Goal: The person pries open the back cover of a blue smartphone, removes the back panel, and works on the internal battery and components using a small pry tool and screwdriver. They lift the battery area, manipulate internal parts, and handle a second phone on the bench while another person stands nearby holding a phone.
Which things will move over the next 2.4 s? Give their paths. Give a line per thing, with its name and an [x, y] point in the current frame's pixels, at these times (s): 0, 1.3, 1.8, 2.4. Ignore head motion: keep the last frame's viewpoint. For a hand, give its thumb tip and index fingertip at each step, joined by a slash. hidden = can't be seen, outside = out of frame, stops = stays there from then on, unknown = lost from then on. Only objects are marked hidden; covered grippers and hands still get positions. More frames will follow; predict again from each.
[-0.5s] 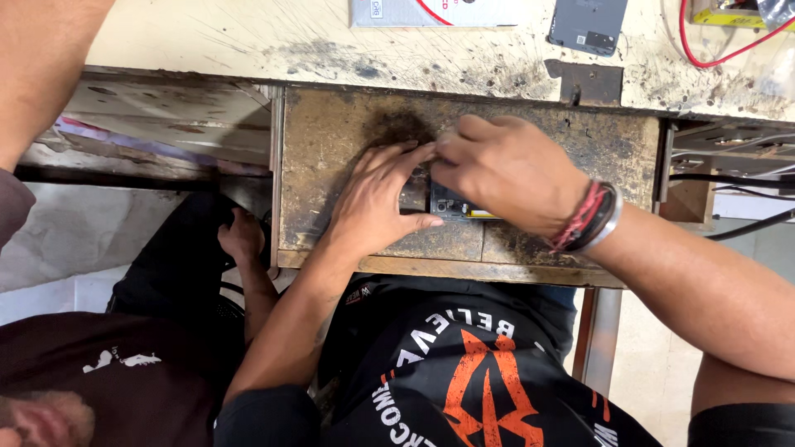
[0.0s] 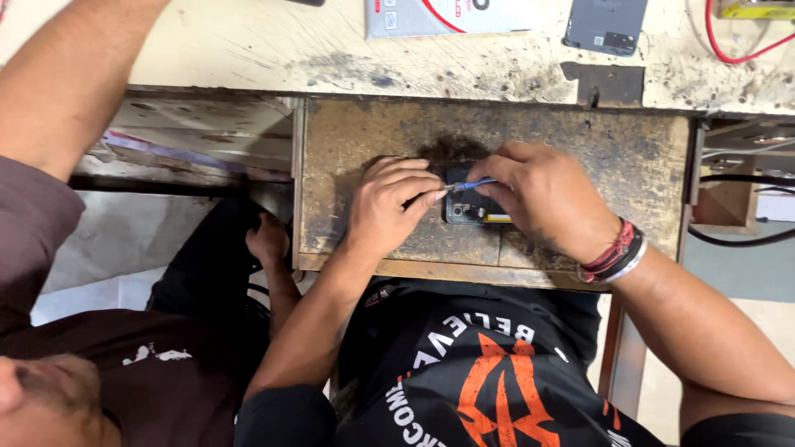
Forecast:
left hand: [443, 193]/[438, 181] [429, 199]/[450, 185] [406, 173]/[412, 165] [429, 193]/[448, 183]
right hand: [487, 193]/[479, 176] [477, 226]/[473, 213] [458, 222]/[467, 215] [468, 218]/[465, 200]

